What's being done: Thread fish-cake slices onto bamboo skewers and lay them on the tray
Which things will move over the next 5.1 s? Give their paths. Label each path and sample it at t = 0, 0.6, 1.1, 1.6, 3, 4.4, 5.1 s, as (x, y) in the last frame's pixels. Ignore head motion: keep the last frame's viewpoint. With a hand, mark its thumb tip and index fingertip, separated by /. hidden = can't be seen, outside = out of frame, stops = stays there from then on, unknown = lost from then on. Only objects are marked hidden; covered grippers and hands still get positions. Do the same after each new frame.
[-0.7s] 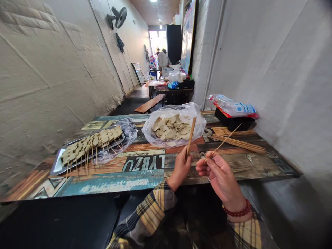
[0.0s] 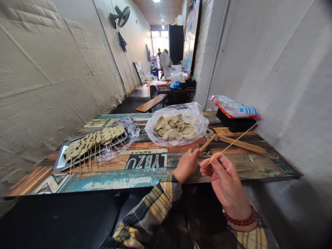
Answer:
single bamboo skewer: (230, 145) (225, 145) (230, 148) (196, 138) (184, 158) hidden (168, 142)
fish-cake slice: hidden hidden hidden hidden hidden (171, 132) (165, 131)
left hand: (200, 161)/(203, 154) (198, 166)/(194, 172) (181, 165)/(179, 175) (172, 160)/(171, 168) (172, 162)/(172, 165) (169, 132)/(165, 133) (163, 131)/(162, 131)
right hand: (211, 158)/(210, 162) (199, 160)/(201, 165) (202, 160)/(201, 163) (178, 162)/(174, 158) (190, 165)/(183, 161) (179, 133)/(176, 134) (173, 142)/(169, 139)

